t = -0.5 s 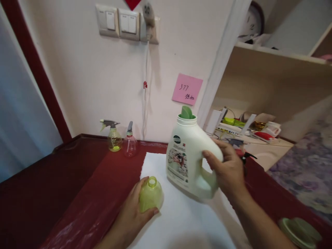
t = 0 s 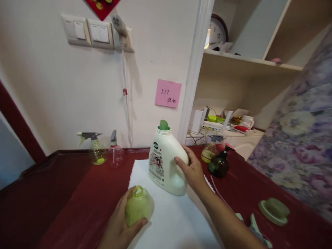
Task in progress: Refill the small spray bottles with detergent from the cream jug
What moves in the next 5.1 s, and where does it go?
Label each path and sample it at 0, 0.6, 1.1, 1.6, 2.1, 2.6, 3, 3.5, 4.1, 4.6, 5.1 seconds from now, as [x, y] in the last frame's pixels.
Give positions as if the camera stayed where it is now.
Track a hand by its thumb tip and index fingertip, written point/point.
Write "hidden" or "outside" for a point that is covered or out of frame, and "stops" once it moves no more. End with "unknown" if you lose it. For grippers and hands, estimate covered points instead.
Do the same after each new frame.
round yellow-green bottle: [139, 206] [137, 203] [138, 203] [142, 206] [141, 208] [138, 208] [137, 208] [132, 222] [137, 213] stops
grey and green spray head: [254, 228] [243, 221] [248, 224] [211, 188] [161, 184] [124, 191] [122, 188] [114, 188] [130, 181] stops
left hand: [142, 214]/[132, 189] [141, 206]/[132, 185] [143, 209]/[132, 186] [146, 217]/[136, 190] [145, 223]/[137, 190] unknown
right hand: [177, 157]/[181, 147] [242, 215]/[239, 205] [242, 220]/[241, 215] [221, 227]/[199, 211] [176, 208]/[163, 210] [138, 207]/[137, 210] [134, 205]/[137, 203] [126, 207]/[126, 202] [134, 186]/[135, 169] [133, 186]/[134, 184] [133, 187]/[134, 187]

